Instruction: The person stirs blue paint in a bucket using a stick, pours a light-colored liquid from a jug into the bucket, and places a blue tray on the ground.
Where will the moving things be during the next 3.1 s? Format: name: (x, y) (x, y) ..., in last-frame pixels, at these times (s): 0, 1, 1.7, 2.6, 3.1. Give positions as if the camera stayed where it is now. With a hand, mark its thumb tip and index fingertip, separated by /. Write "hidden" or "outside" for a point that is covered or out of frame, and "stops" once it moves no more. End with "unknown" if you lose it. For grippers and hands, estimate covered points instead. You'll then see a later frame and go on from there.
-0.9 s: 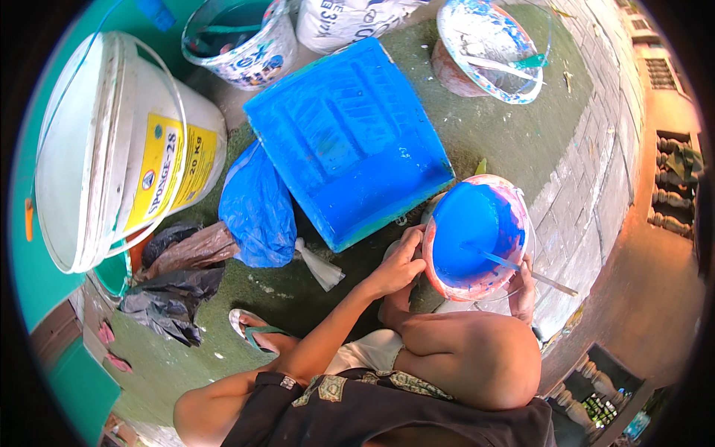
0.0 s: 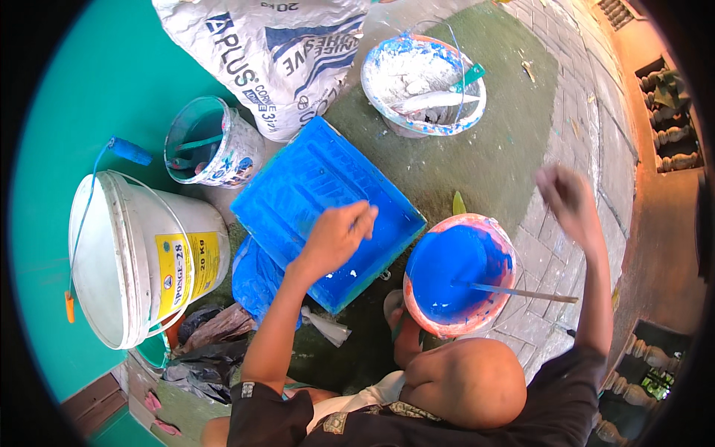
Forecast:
pink bucket of blue paint with stirring stick: (459, 276) (459, 276) (459, 276) (460, 274) (484, 306)
left hand: (374, 212)/(364, 228) (337, 283)/(332, 284) (400, 312)/(399, 299) (440, 311)/(430, 288) (427, 355)/(402, 312)
right hand: (540, 187)/(542, 192) (425, 85)/(408, 74) (513, 113)/(498, 125) (546, 214)/(529, 232) (557, 255)/(541, 267)

